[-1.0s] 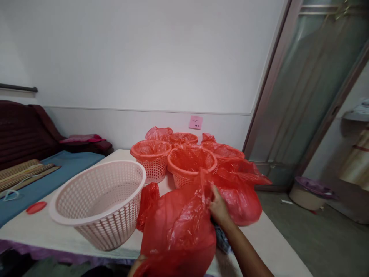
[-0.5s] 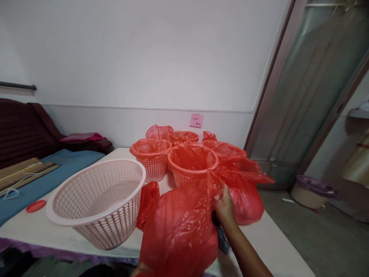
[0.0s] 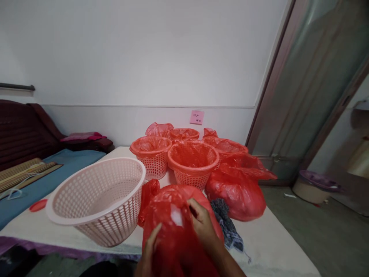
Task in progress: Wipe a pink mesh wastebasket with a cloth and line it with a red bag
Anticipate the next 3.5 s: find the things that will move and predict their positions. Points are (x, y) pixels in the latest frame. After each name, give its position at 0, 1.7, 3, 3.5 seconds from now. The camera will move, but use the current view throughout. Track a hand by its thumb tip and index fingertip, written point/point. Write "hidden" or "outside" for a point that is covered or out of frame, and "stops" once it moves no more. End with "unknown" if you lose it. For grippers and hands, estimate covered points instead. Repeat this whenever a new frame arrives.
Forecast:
pale pink mesh wastebasket: (101, 199) (101, 199) (90, 200) (84, 203)
right hand: (184, 208)/(183, 214) (187, 247)/(189, 221) unknown

